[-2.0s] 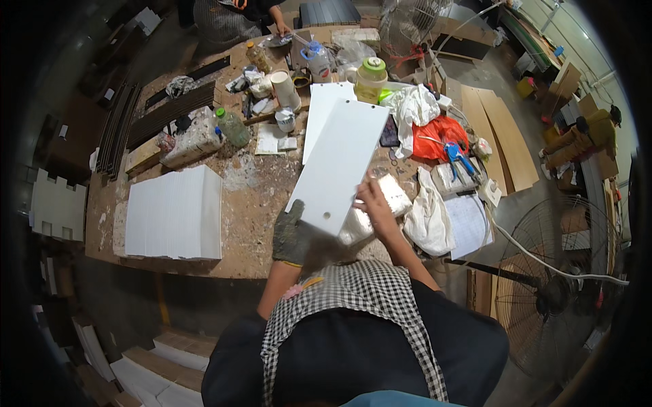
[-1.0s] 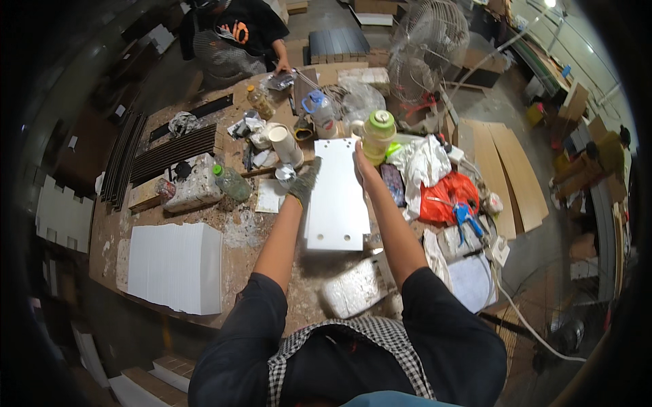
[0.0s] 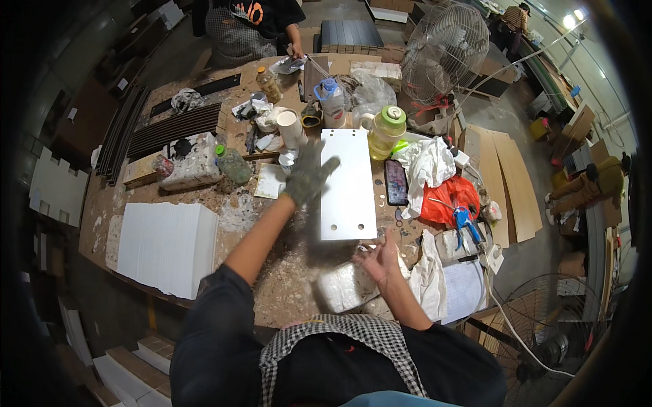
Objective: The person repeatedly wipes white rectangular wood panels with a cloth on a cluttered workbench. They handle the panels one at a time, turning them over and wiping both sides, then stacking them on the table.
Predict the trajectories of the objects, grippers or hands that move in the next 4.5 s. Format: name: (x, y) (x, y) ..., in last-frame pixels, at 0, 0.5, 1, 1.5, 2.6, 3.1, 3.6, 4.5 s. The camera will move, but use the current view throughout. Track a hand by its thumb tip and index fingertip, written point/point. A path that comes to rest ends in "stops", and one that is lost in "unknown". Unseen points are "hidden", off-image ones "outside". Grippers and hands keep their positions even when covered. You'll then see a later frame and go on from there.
left hand: (333, 174)/(323, 150) (346, 136)/(332, 133) (342, 136)/(329, 133) (344, 132)/(332, 128) (316, 209)/(328, 206) (316, 209)/(332, 208) (289, 248)/(274, 230) (218, 270)/(187, 249)
right hand: (389, 225)/(366, 233) (385, 229)/(358, 225) (390, 220)/(358, 219) (386, 221)/(359, 219) (375, 196)/(356, 201) (378, 194)/(358, 199) (395, 227)/(394, 219) (383, 260)/(390, 244)

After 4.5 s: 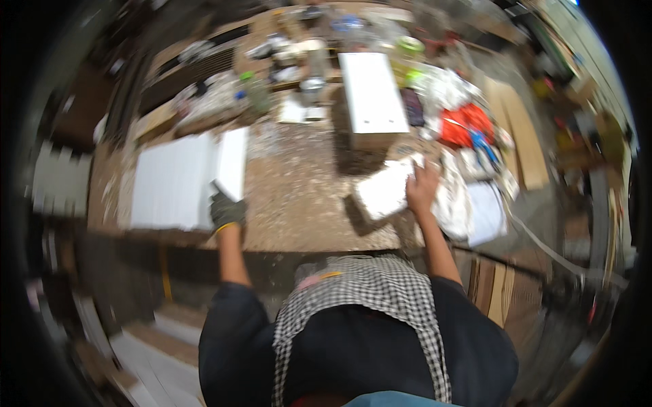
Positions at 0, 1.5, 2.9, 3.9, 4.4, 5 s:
white wood panel with drilled holes: (232, 165) (305, 189) stops
small stack of white wood panels: (232, 169) (308, 192) stops
left hand: (244, 202)/(210, 183) (315, 237)/(278, 204) stops
right hand: (409, 178)/(416, 162) (423, 137)/(426, 123) (423, 131)/(423, 117) (419, 109)/(416, 102) (427, 116)/(427, 115) (426, 124)/(425, 116)

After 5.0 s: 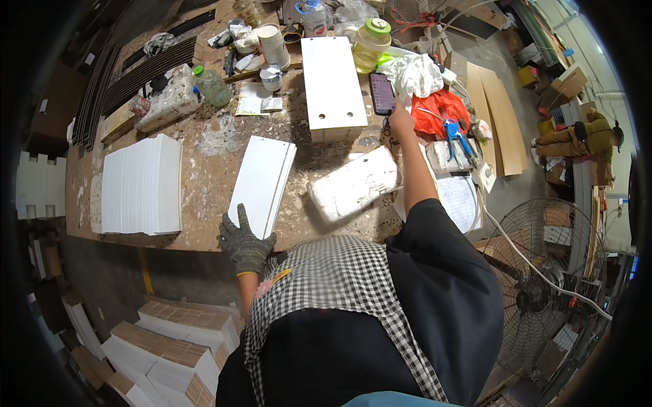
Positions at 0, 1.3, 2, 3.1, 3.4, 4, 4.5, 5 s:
white wood panel with drilled holes: (262, 186) hidden (262, 185) (259, 187) (271, 194) (366, 172) (350, 187) (358, 180)
white wiping cloth: (401, 195) (401, 195) (401, 195) (408, 198) (419, 200) (339, 204) (383, 169) (386, 235)
right hand: (395, 112)/(395, 102) (395, 118)/(396, 109) (394, 120)/(394, 105) (417, 150)/(420, 139) (402, 203)/(417, 189) (340, 199)/(344, 174) (391, 145)/(399, 136) (417, 229)/(414, 223)

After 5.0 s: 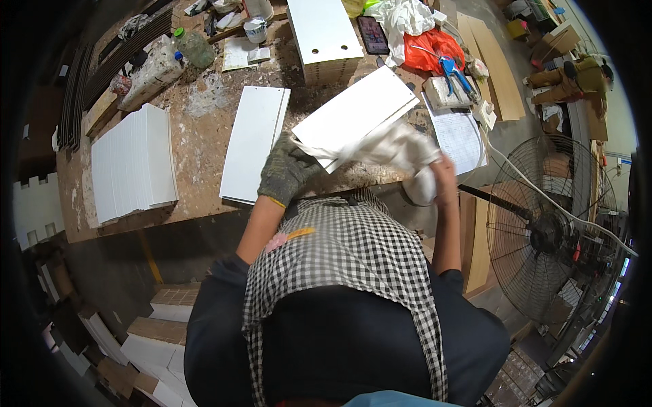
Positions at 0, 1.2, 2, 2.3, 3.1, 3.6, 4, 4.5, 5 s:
white wiping cloth: (399, 153) (339, 119) (334, 116) (390, 146) (432, 138) stops
thin metal scraper blade: hidden hidden hidden hidden (455, 80) (348, 114) (344, 119) (329, 139) (368, 90)
left hand: (284, 141)/(296, 134) (339, 189)/(337, 159) (294, 153)/(301, 141) (289, 150)/(305, 147) (328, 167)/(325, 158) (324, 155)/(325, 153) (324, 152)/(323, 154) (324, 153)/(325, 153) (323, 153)/(324, 158)
right hand: (425, 161)/(421, 155) (335, 140)/(329, 123) (316, 154)/(312, 128) (418, 147)/(414, 143) (448, 80)/(449, 81) (354, 122)/(355, 112) (348, 127)/(349, 113) (340, 144)/(335, 128) (366, 102)/(370, 94)

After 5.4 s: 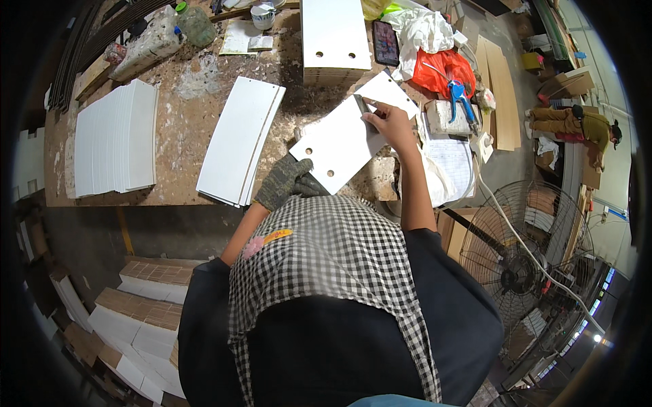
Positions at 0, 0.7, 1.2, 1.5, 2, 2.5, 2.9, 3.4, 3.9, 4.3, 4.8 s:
white wood panel with drilled holes: (354, 131) (353, 131) (353, 132) (352, 131) (352, 132) (352, 131) (353, 131) (355, 129) (356, 131) (347, 140) (337, 146)
white wiping cloth: (432, 177) (432, 177) (432, 177) (432, 177) (432, 177) (432, 177) (432, 177) (432, 177) (407, 186) (351, 132) (345, 164)
thin metal scraper blade: (362, 106) (355, 114) (386, 84) (378, 91) (389, 85) (384, 95) (355, 115) (459, 120) hidden hidden hidden
left hand: (308, 161)/(310, 164) (308, 161)/(308, 163) (307, 160)/(308, 163) (307, 160)/(309, 163) (307, 160)/(309, 160) (306, 159)/(309, 161) (307, 160)/(310, 162) (305, 161)/(306, 156) (323, 180)/(318, 160) (310, 182)/(313, 169) (307, 170)/(307, 155)
right hand: (364, 117)/(368, 102) (363, 120)/(365, 111) (385, 96)/(390, 84) (382, 101)/(385, 87) (387, 95)/(392, 82) (378, 107)/(383, 96) (357, 127)/(362, 118) (457, 118)/(465, 117) (413, 183)/(422, 172) (319, 128)/(332, 113) (340, 121)/(346, 121)

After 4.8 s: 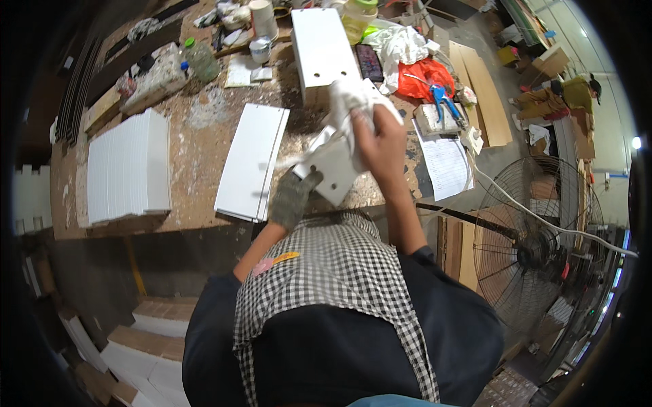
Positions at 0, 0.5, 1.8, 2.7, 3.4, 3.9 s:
white wood panel with drilled holes: (341, 155) (342, 142) (324, 54) (328, 43) stops
white wood panel with drilled holes: (251, 161) (251, 161) (251, 161) (251, 160) (307, 165) (348, 145)
white wiping cloth: (354, 114) (403, 85) (396, 171) (287, 138) (401, 123) (426, 122)
left hand: (317, 179)/(315, 167) (311, 183)/(301, 168) (289, 84)/(295, 78) (248, 216)/(237, 202) (265, 191)/(261, 184) (301, 164)/(299, 155)
right hand: (341, 123)/(346, 124) (407, 80)/(406, 83) (393, 162)/(385, 176) (268, 118)/(279, 119) (399, 102)/(375, 95) (417, 113)/(420, 115)

